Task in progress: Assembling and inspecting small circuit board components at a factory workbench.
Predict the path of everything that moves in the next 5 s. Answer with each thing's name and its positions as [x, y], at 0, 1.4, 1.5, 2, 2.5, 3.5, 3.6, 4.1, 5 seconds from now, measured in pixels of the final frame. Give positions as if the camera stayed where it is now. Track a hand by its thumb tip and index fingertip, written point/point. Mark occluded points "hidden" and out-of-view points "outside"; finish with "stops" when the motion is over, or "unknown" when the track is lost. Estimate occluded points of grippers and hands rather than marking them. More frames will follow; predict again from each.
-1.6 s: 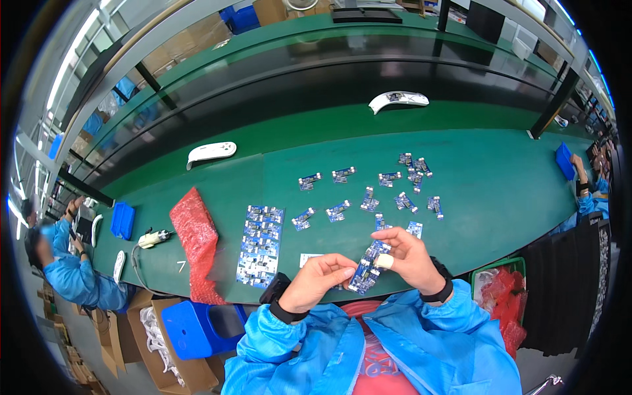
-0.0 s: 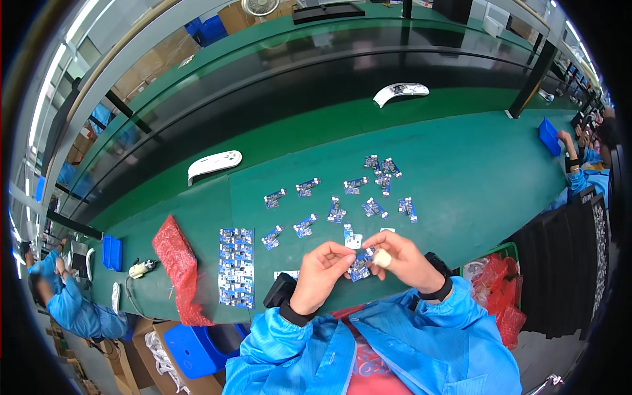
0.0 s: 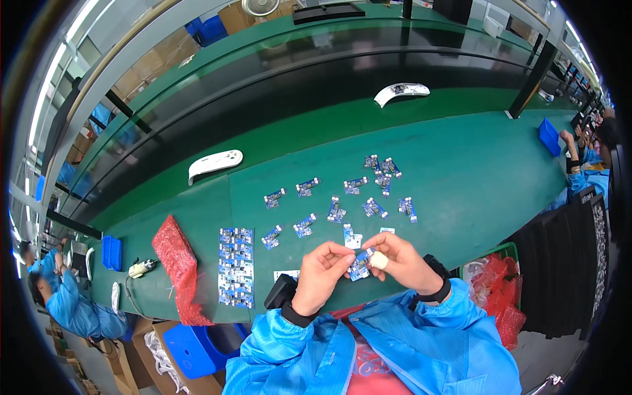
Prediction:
white curved plastic housing: [215, 163] [215, 163] [215, 163] [215, 163] [279, 139] [296, 222] [295, 210] [263, 136] [300, 309]
small blue circuit board: [359, 265] [399, 278] [397, 274] [359, 262] [385, 235] [374, 262] [374, 260] [373, 232] [330, 296]
left hand: [355, 259]/[355, 254] [395, 270]/[397, 272] [393, 266]/[394, 269] [343, 249]/[349, 243] [254, 145]/[270, 145] [294, 216]/[311, 200] [289, 201]/[309, 188] [243, 127]/[269, 117] [303, 302]/[315, 283]
right hand: [371, 256]/[364, 250] [507, 292]/[511, 288] [497, 282]/[500, 280] [375, 265]/[370, 255] [388, 228]/[392, 220] [373, 266]/[373, 258] [369, 266]/[371, 258] [373, 231]/[372, 226] [350, 297]/[338, 291]

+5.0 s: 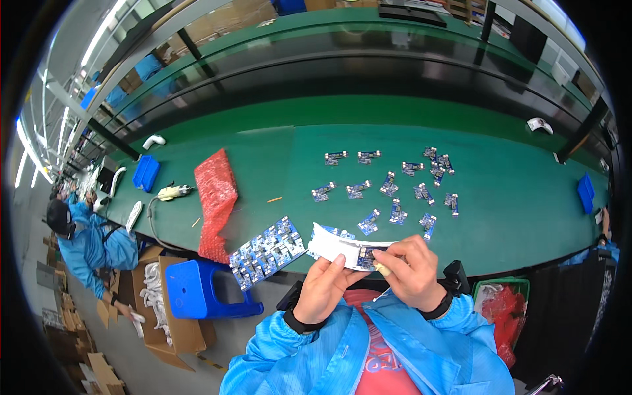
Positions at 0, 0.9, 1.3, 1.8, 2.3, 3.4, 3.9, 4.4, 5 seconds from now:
white curved plastic housing: [348, 251] [341, 231] [350, 225] [352, 231] [338, 225] [358, 235] [363, 99] [381, 85] [359, 89]
small blue circuit board: [368, 257] [350, 232] [362, 226] [355, 248] [349, 227] [368, 234] hidden hidden [354, 86]
left hand: [340, 257]/[356, 242] [345, 246]/[361, 239] [356, 245]/[368, 238] [372, 238]/[378, 230] [349, 236]/[356, 226] [357, 246]/[362, 239] [307, 103]/[318, 104] [335, 92]/[345, 100] [285, 284]/[261, 246]
right hand: [385, 265]/[379, 252] [370, 257]/[365, 242] [376, 255]/[372, 240] [382, 247]/[381, 239] [380, 242]/[377, 231] [385, 248]/[384, 239] [414, 224]/[411, 212] [410, 226]/[402, 220] [365, 269]/[360, 250]

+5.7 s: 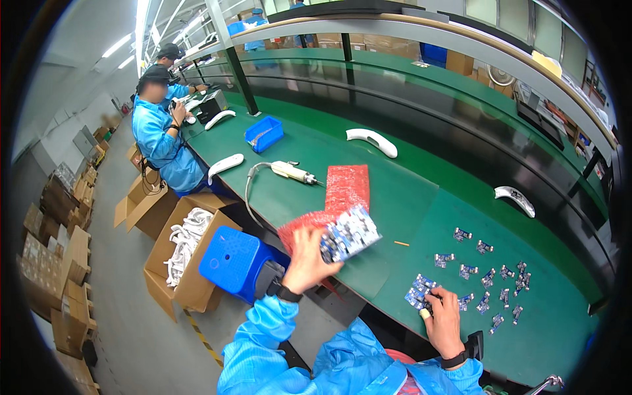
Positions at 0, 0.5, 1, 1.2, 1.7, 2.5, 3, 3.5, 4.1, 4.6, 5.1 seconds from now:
large blue circuit board panel: [348, 234] [327, 190] [334, 201] stops
small blue circuit board panel: [421, 296] [421, 292] [425, 291] [434, 295] [451, 309] [447, 306] [445, 303] [445, 303] [445, 303] [445, 303] [445, 311]
small blue circuit board: hidden hidden hidden hidden hidden [466, 310] [479, 309] [494, 322] stops
small blue circuit board: hidden hidden hidden hidden hidden [452, 320] [460, 324] [469, 325] [464, 332] [446, 279] [446, 279]
left hand: [336, 261]/[325, 229] [320, 217]/[307, 187] [400, 289]/[398, 273] [420, 295]/[421, 293] [438, 306]/[440, 307] [453, 313]/[455, 315] [462, 316]/[464, 316] [472, 318]/[472, 319] [468, 322]/[468, 324] [428, 280]/[432, 270] [425, 310]/[425, 308]

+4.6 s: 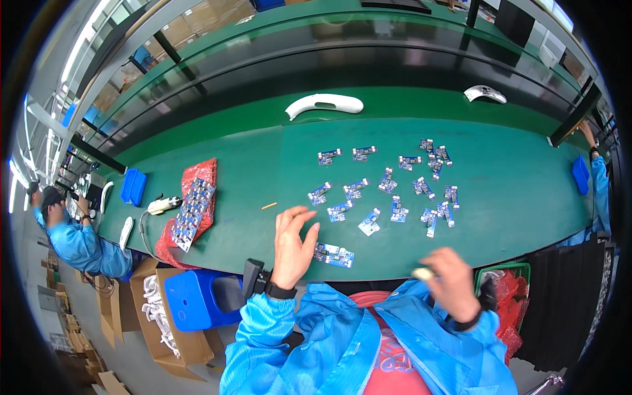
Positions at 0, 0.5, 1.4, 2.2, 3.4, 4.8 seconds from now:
white curved plastic housing: [324, 103] [324, 103] [324, 103] [324, 103] [324, 103] [447, 105]
small blue circuit board: hidden hidden [387, 227] [385, 262] [433, 278] [459, 220]
left hand: [316, 227]/[314, 214] [334, 256]/[335, 253] [339, 228]/[337, 215] [383, 252]/[390, 257] [436, 266]/[438, 265] [426, 111]/[417, 96]
right hand: [423, 274]/[429, 265] [354, 256]/[349, 245] [393, 230]/[390, 235] [397, 247]/[394, 248] [492, 278]/[496, 276] [465, 227]/[465, 223]

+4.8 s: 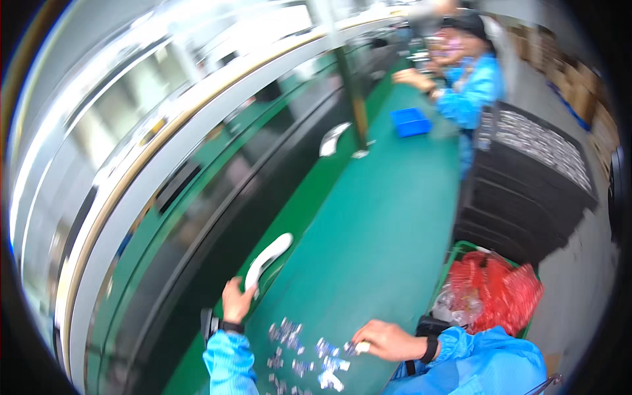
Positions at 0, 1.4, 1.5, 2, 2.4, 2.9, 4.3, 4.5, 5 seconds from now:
white curved plastic housing: [266, 260] outside outside outside outside outside outside outside [193, 335]
small blue circuit board: [352, 348] outside outside outside outside outside outside outside [187, 340]
left hand: [256, 287]/[242, 280] outside outside outside outside outside outside outside/[236, 391] [198, 324]/[207, 319]
right hand: [362, 345]/[360, 340] [388, 367]/[383, 364] [379, 376]/[375, 373] outside outside outside outside [323, 375]/[311, 361] [322, 371]/[317, 367]

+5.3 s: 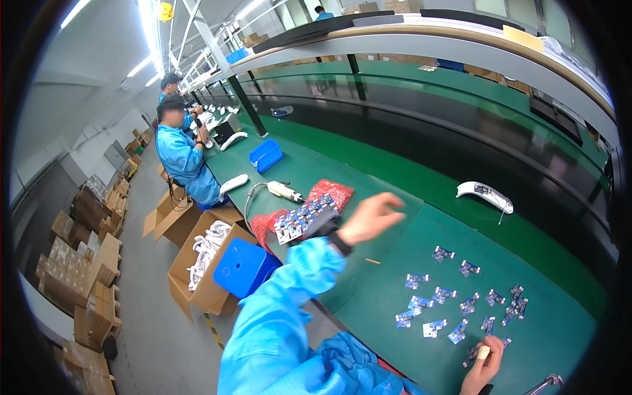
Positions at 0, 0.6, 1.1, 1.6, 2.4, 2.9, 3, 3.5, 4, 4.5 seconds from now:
large blue circuit board panel: [304, 218] [317, 222] [358, 269] [376, 306] [350, 273] stops
blue circuit board strip: hidden hidden hidden hidden [401, 334] [410, 392] outside outside [461, 389] outside
left hand: [400, 217]/[399, 204] [310, 218]/[303, 204] [350, 267]/[353, 248] [374, 305]/[380, 288] [396, 329]/[403, 333] [418, 393]/outside outside outside [468, 380]/[468, 384] outside
right hand: [485, 347]/[487, 340] [439, 356]/[441, 348] [411, 330]/[439, 305] [401, 318]/[421, 292] [393, 347]/[412, 329] outside outside outside outside outside

